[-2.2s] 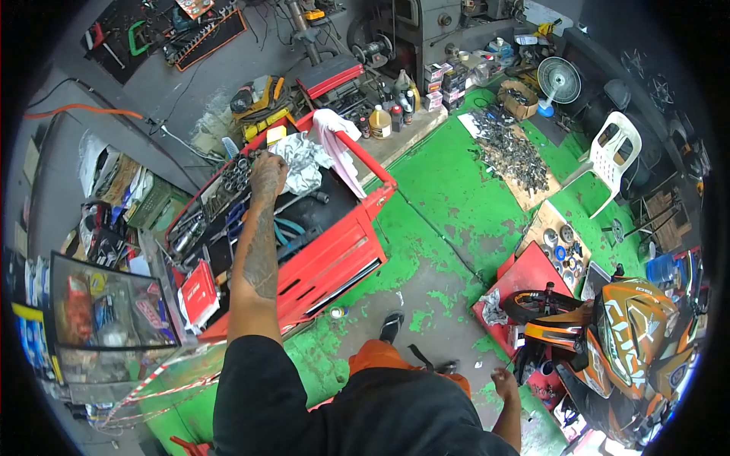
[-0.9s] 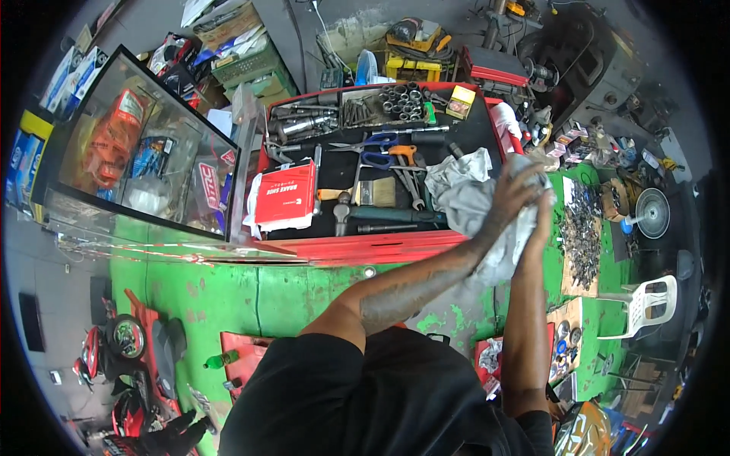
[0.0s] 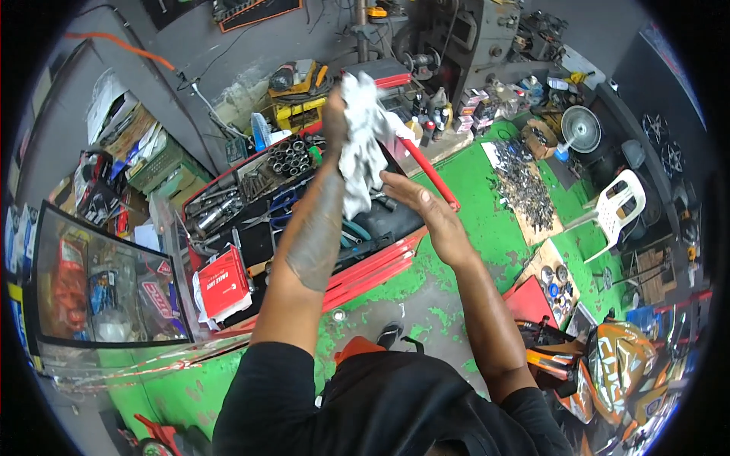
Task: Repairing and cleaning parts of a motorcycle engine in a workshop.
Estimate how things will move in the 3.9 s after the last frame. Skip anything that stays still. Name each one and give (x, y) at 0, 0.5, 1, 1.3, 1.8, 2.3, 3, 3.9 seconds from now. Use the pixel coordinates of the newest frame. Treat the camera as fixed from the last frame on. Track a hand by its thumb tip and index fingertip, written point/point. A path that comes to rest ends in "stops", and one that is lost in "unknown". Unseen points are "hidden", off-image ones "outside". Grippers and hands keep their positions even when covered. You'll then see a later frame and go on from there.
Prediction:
blue-handled scissors: (271, 210) (271, 210) (275, 210) (347, 182) (504, 218) (498, 223) (496, 277) (466, 114)
large white cloth: (396, 131) (396, 131) (396, 131) (396, 131) (396, 131) (396, 131) (399, 141) (372, 83)
left hand: (366, 82)/(379, 89) (298, 181)/(292, 179) (277, 208)/(272, 198) (342, 199)/(339, 189) (481, 257)/(495, 257) (462, 242)/(482, 241) (380, 101)/(391, 100) unknown
right hand: (435, 188)/(407, 178) (503, 300)/(495, 292) (478, 309)/(473, 296) (470, 304)/(462, 286) (501, 233)/(488, 212) (492, 244)/(487, 205) (479, 277)/(480, 274) (440, 129)/(450, 120)

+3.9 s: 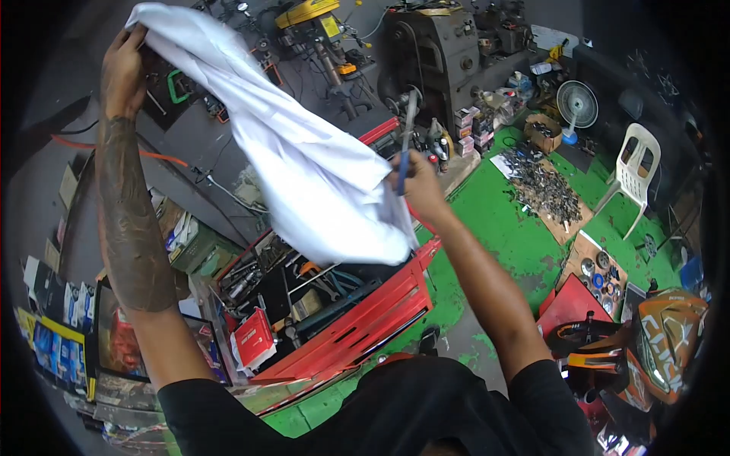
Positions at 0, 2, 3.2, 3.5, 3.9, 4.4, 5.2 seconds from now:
blue-handled scissors: (405, 154) hidden (424, 336) (403, 367) (369, 384) (367, 394) (354, 391)
large white cloth: (308, 165) (221, 241) (329, 281) (329, 284) (316, 294) (315, 301) (307, 304)
left hand: (151, 22)/(157, 16) (53, 252)/(47, 235) (327, 367)/(333, 368) (332, 354)/(337, 355) (338, 365)/(338, 362) (334, 370)/(340, 366) (335, 382)/(338, 377)
right hand: (388, 177)/(395, 165) (310, 32)/(313, 22) (418, 346)/(427, 341) (400, 377)/(405, 370) (363, 397)/(366, 392) (357, 407)/(363, 400) (347, 405)/(355, 404)

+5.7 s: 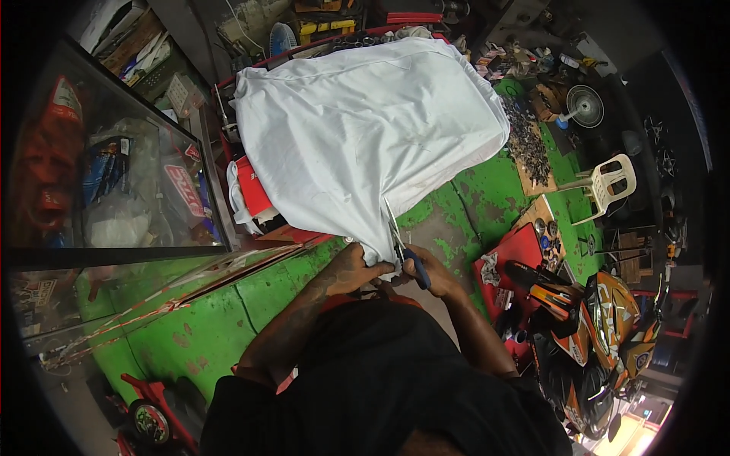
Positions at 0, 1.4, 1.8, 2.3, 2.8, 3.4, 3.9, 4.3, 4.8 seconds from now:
blue-handled scissors: (405, 251) (388, 227) (384, 228) (368, 204) (368, 195) (384, 209) (374, 225) (384, 234) (385, 231)
large white cloth: (367, 131) (365, 130) (361, 133) (362, 127) (364, 126) (378, 118) (378, 130) (380, 143) (383, 144)
left hand: (393, 272)/(385, 255) (350, 300)/(363, 274) (338, 307)/(352, 289) (324, 310)/(335, 298) (304, 300)/(301, 289) (339, 160)/(337, 157) (348, 202)/(347, 196) (367, 240)/(370, 230) (373, 273)/(380, 263)
right hand: (398, 264)/(397, 266) (388, 236)/(392, 249) (378, 240)/(385, 251) (365, 211)/(369, 229) (360, 203)/(369, 220) (380, 220)/(381, 235) (376, 236)/(379, 254) (381, 244)/(389, 259) (381, 235)/(392, 255)

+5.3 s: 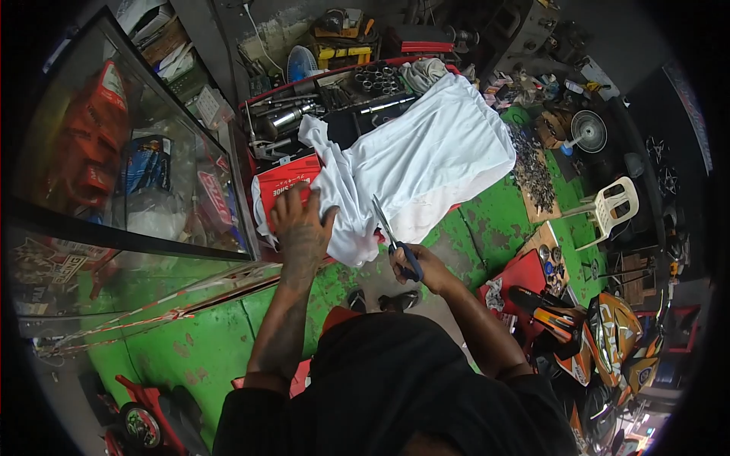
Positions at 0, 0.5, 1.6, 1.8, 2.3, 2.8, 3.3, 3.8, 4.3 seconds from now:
blue-handled scissors: (395, 243) (368, 226) (368, 232) (359, 234) (349, 213) (338, 202) (334, 198) (337, 204) (346, 205)
large white cloth: (405, 165) (397, 170) (412, 169) (406, 163) (418, 159) (424, 164) (420, 161) (417, 165) (422, 169)
left hand: (330, 207)/(316, 195) (227, 268)/(216, 256) (316, 243)/(314, 224) (304, 168)/(301, 150) (268, 168)/(260, 164) (258, 196)/(252, 188) (267, 223)/(260, 216) (264, 233)/(257, 225) (265, 235)/(256, 225)
right hand: (394, 250)/(396, 267) (378, 227)/(369, 255) (369, 238)/(372, 257) (363, 241)/(364, 262) (353, 231)/(348, 240) (341, 232)/(342, 233) (350, 227)/(338, 229) (350, 235)/(349, 233) (355, 242)/(359, 241)

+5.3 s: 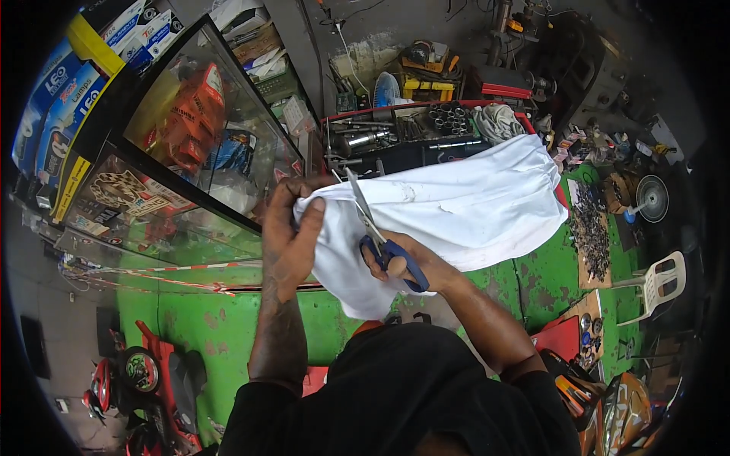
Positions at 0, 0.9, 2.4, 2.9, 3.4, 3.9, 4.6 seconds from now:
blue-handled scissors: (376, 236) (372, 247) (391, 232) (423, 236) (567, 176) (522, 214) (517, 121)
large white cloth: (456, 205) (469, 211) (480, 211) (483, 239) stops
smaller piece of white cloth: hidden hidden hidden (358, 179) (390, 180) (378, 155) (431, 189)
left hand: (322, 198)/(314, 192) (334, 199)/(346, 211) (356, 200)/(362, 214) (274, 70)/(308, 47) (259, 62)/(258, 62) outside (337, 166)/(330, 154)
right hand: (376, 266)/(375, 264) (371, 275)/(370, 267) (385, 260)/(390, 266) (407, 270)/(415, 254) (535, 191)/(544, 183) (490, 228)/(503, 225) (504, 130)/(517, 126)

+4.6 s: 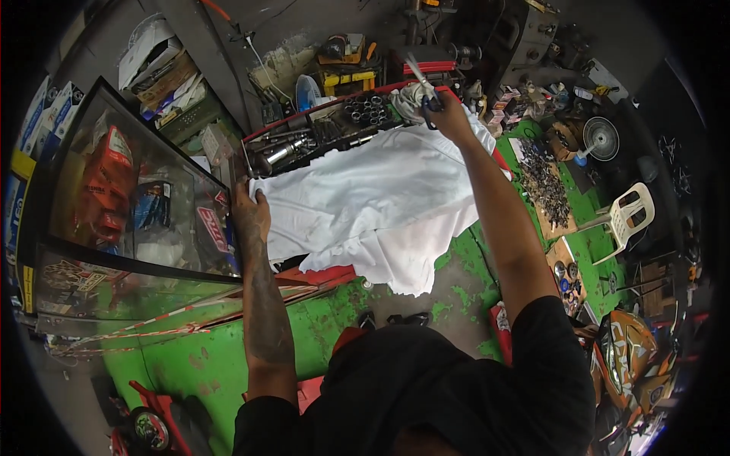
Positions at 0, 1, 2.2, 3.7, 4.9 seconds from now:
blue-handled scissors: (430, 96) (355, 290) (361, 273) (355, 259) (415, 198)
smaller piece of white cloth: (354, 188) (351, 198) (354, 211) (363, 209) (374, 206)
left hand: (257, 190)/(248, 180) (304, 244)/(305, 238) (340, 286)/(341, 275) (321, 236)/(313, 222) (360, 221)/(347, 199)
right hand: (418, 109)/(431, 101) (354, 299)/(362, 314) (360, 285)/(369, 303) (367, 271)/(363, 285) (397, 218)/(397, 212)

